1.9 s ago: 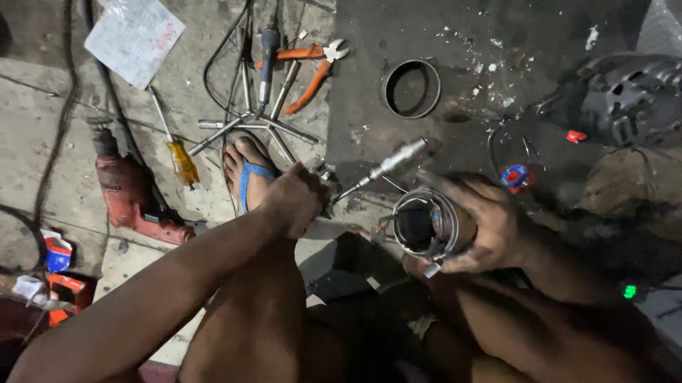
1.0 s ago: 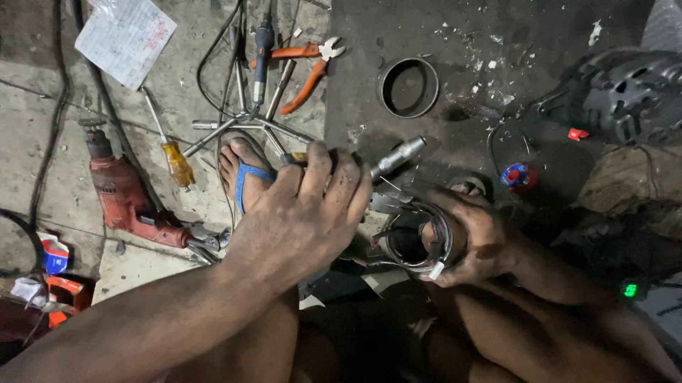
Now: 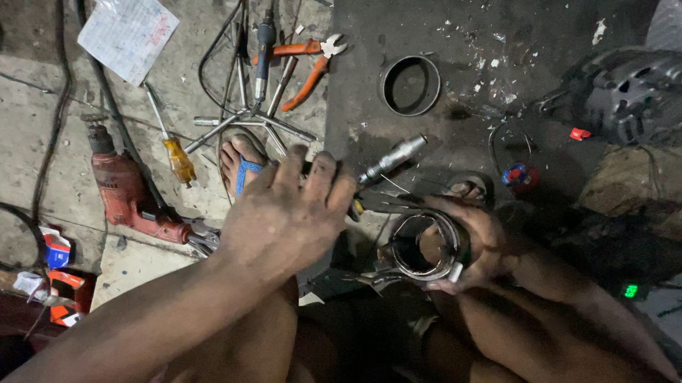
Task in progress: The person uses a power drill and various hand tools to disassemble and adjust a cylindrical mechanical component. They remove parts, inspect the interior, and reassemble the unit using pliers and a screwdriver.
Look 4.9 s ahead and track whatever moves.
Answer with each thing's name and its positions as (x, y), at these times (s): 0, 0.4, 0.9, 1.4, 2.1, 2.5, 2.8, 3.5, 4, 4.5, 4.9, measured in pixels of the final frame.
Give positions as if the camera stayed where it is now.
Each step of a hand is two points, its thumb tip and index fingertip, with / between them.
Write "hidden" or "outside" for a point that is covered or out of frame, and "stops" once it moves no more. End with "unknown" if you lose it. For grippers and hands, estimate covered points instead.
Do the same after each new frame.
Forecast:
needle-nose pliers with yellow-black handles: (360, 202) (345, 220) (345, 225) (350, 228) (350, 207) (363, 215) (368, 217) (380, 212) (370, 207) stops
left hand: (322, 191)/(333, 167) (299, 225)/(297, 213) (308, 239)/(303, 220) (317, 233)/(315, 218) (311, 217)/(314, 194) (328, 226)/(329, 201) (322, 227)/(325, 206) (336, 201)/(338, 188) (328, 214)/(327, 186) (323, 224)/(319, 209) (332, 215)/(322, 193)
right hand: (445, 290)/(421, 202) (445, 280)/(420, 191) (423, 278)/(417, 190) (431, 277)/(410, 197) (528, 357)/(450, 241) (457, 288)/(418, 224) (452, 269)/(420, 226) (467, 316)/(417, 239) (434, 284)/(407, 204) (434, 287)/(411, 206) (491, 347)/(448, 237)

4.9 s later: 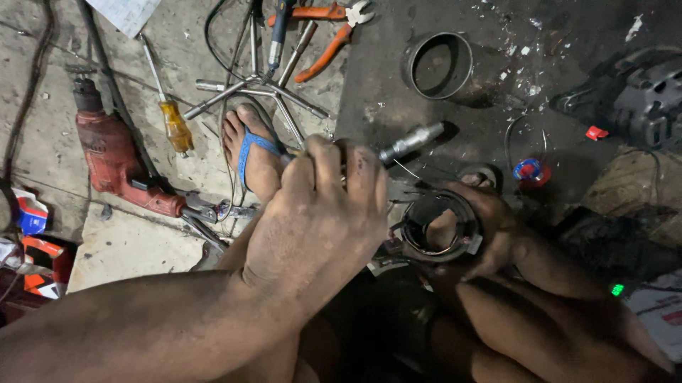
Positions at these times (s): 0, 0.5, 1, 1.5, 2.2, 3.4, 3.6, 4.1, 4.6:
cylindrical metal motor housing: (439, 226) (438, 227) (443, 228) (442, 231) (440, 226) (439, 226) (449, 205) (423, 177) (420, 97)
needle-nose pliers with yellow-black handles: (390, 195) (370, 163) (374, 177) (376, 161) (413, 194) (406, 192) (378, 164) (324, 145) (323, 146)
left hand: (347, 198)/(339, 175) (375, 190)/(371, 148) (368, 181)/(354, 164) (371, 183)/(361, 160) (345, 193)/(347, 178) (334, 191)/(345, 167) (313, 155)/(326, 135) (312, 165)/(306, 138) (278, 151)/(276, 128)
right hand: (495, 340)/(460, 229) (499, 340)/(466, 233) (491, 331)/(462, 229) (513, 337)/(486, 232) (509, 333)/(476, 238) (493, 323)/(461, 243) (487, 302)/(458, 227) (429, 201)/(400, 160) (425, 149)/(398, 69)

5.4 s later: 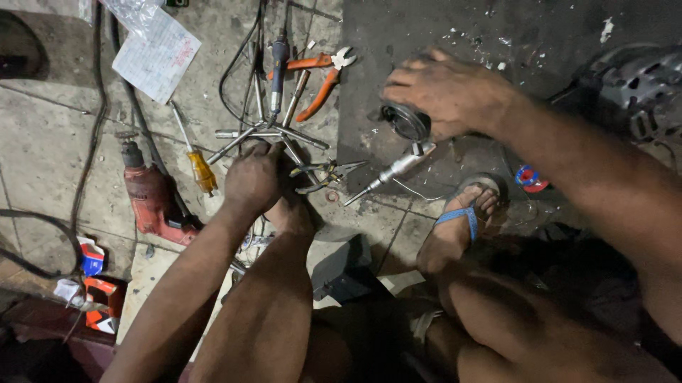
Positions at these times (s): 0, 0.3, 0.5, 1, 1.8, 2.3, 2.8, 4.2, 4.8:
cylindrical metal motor housing: (411, 112) (413, 112) (416, 108) (418, 99) stops
blue-grey soldering iron: (279, 64) (279, 64) (279, 64) (283, 61) (261, 138) (275, 150) (278, 155) (316, 175) (330, 175)
thin piece of solder wire: (417, 193) (417, 193) (417, 193) (417, 193) hidden hidden hidden hidden (416, 165)
left hand: (286, 168)/(280, 150) (275, 162)/(266, 150) (258, 160)/(249, 151) (296, 82)/(267, 59) (260, 149)/(246, 135) (275, 164)/(264, 152) (277, 168)/(265, 152) (304, 193)/(298, 171) (319, 195)/(310, 171)
right hand: (432, 144)/(384, 94) (437, 150)/(387, 100) (448, 140)/(393, 117) (445, 190)/(451, 176) (400, 210)/(405, 181) (399, 180)/(416, 130) (403, 178)/(420, 134) (415, 193)/(420, 179) (419, 178)/(419, 170)

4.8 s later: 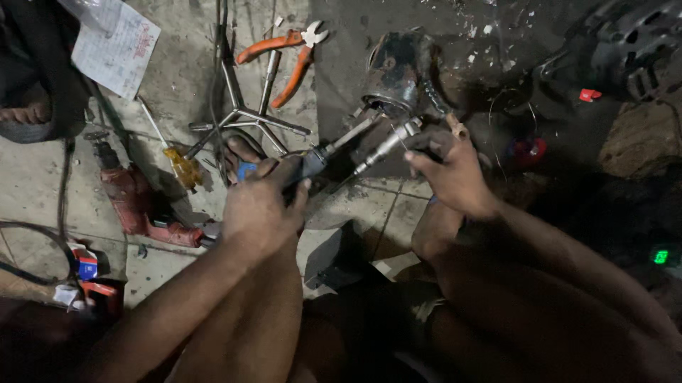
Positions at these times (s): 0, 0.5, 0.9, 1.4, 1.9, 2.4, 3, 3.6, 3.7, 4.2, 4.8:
blue-grey soldering iron: (312, 162) (323, 156) (323, 153) (329, 150) (329, 151) (330, 149) (330, 151) (330, 148) (330, 149) (327, 146) (321, 145)
thin piece of solder wire: (405, 144) (391, 122) (387, 121) (389, 121) (390, 121) (396, 122) (392, 125) (459, 193) (471, 205) stops
left hand: (305, 184)/(294, 159) (319, 184)/(310, 152) (313, 183)/(305, 149) (315, 180)/(311, 147) (310, 184)/(313, 148) (305, 181)/(313, 148) (305, 180)/(313, 149) (304, 184)/(312, 148) (305, 183)/(311, 146) (306, 179)/(306, 144) (311, 175)/(306, 142)
right hand: (409, 157)/(409, 149) (400, 141)/(407, 127) (396, 140)/(403, 129) (398, 139)/(408, 123) (397, 137)/(403, 133) (409, 145)/(407, 137) (403, 143)/(411, 133) (428, 197)/(443, 179) (442, 157)/(466, 140) (413, 87)/(373, 88) (417, 94)/(374, 81)

